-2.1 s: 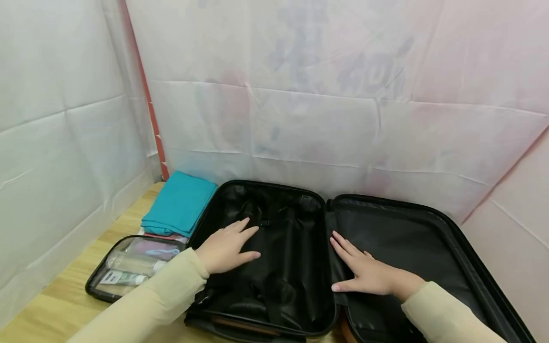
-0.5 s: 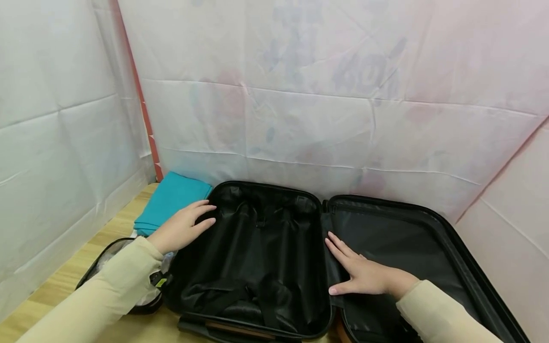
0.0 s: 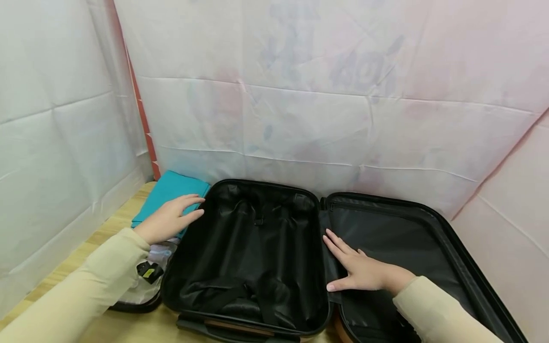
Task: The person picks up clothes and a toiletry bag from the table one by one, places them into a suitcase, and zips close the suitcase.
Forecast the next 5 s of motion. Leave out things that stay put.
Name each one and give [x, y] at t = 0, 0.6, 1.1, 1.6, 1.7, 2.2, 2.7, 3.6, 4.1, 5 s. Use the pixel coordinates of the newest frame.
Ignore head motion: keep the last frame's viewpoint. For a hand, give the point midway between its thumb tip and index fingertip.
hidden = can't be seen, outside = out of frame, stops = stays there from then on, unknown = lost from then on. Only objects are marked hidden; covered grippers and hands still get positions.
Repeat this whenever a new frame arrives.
left hand: [209, 206] [200, 204] [194, 200] [191, 200] [190, 200] [182, 198] [181, 199] unknown

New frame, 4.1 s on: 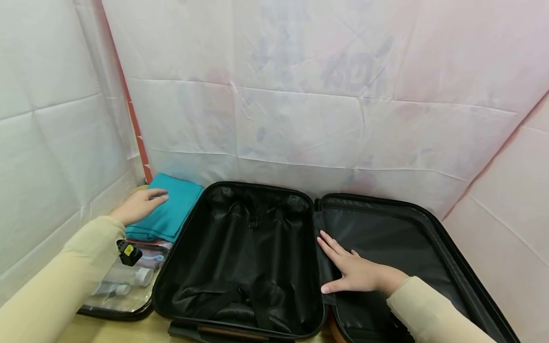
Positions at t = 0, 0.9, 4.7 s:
left hand: [172, 195] [164, 192] [150, 203]

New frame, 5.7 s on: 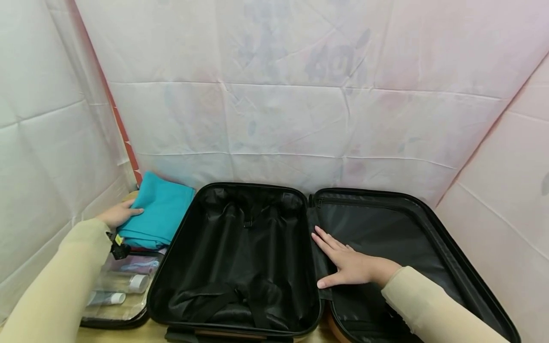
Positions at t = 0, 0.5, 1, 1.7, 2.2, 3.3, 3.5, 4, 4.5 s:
folded turquoise garment: [157, 211] [155, 208] [151, 207] [146, 204] [144, 201] [144, 198] [143, 195] [145, 192] [147, 190]
left hand: [146, 205] [144, 199] [141, 197] [134, 193] [131, 189] [131, 184] [132, 183] [134, 178] [135, 176]

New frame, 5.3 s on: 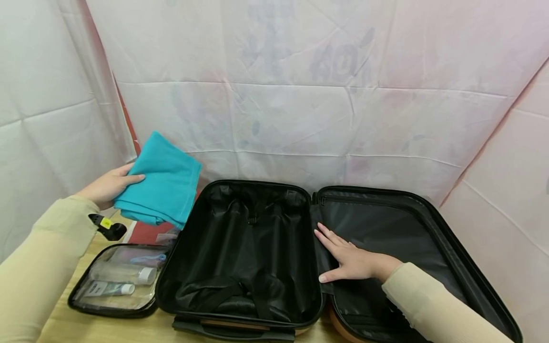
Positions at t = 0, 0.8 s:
folded turquoise garment: [160, 182] [174, 185]
left hand: [148, 167] [163, 168]

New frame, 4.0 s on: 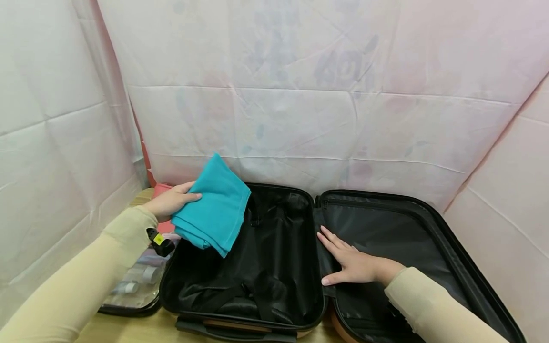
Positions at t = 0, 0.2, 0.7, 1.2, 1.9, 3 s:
folded turquoise garment: [214, 207] [214, 207] [219, 209] [221, 213] [227, 219] hidden
left hand: [209, 189] [211, 190] [217, 192] [220, 196] [226, 202] unknown

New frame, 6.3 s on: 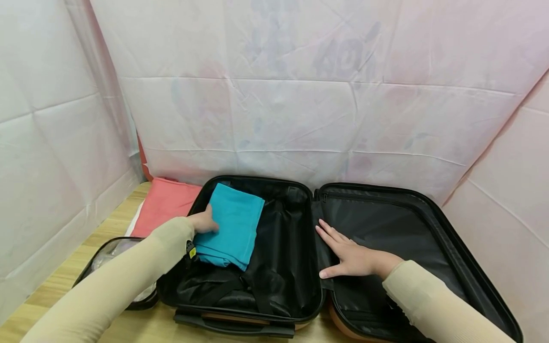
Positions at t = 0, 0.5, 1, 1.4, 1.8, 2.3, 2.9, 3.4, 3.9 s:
left hand: [218, 217] [220, 222] [223, 221] [223, 225] [224, 224] [224, 213] [212, 197] [205, 189] [197, 187]

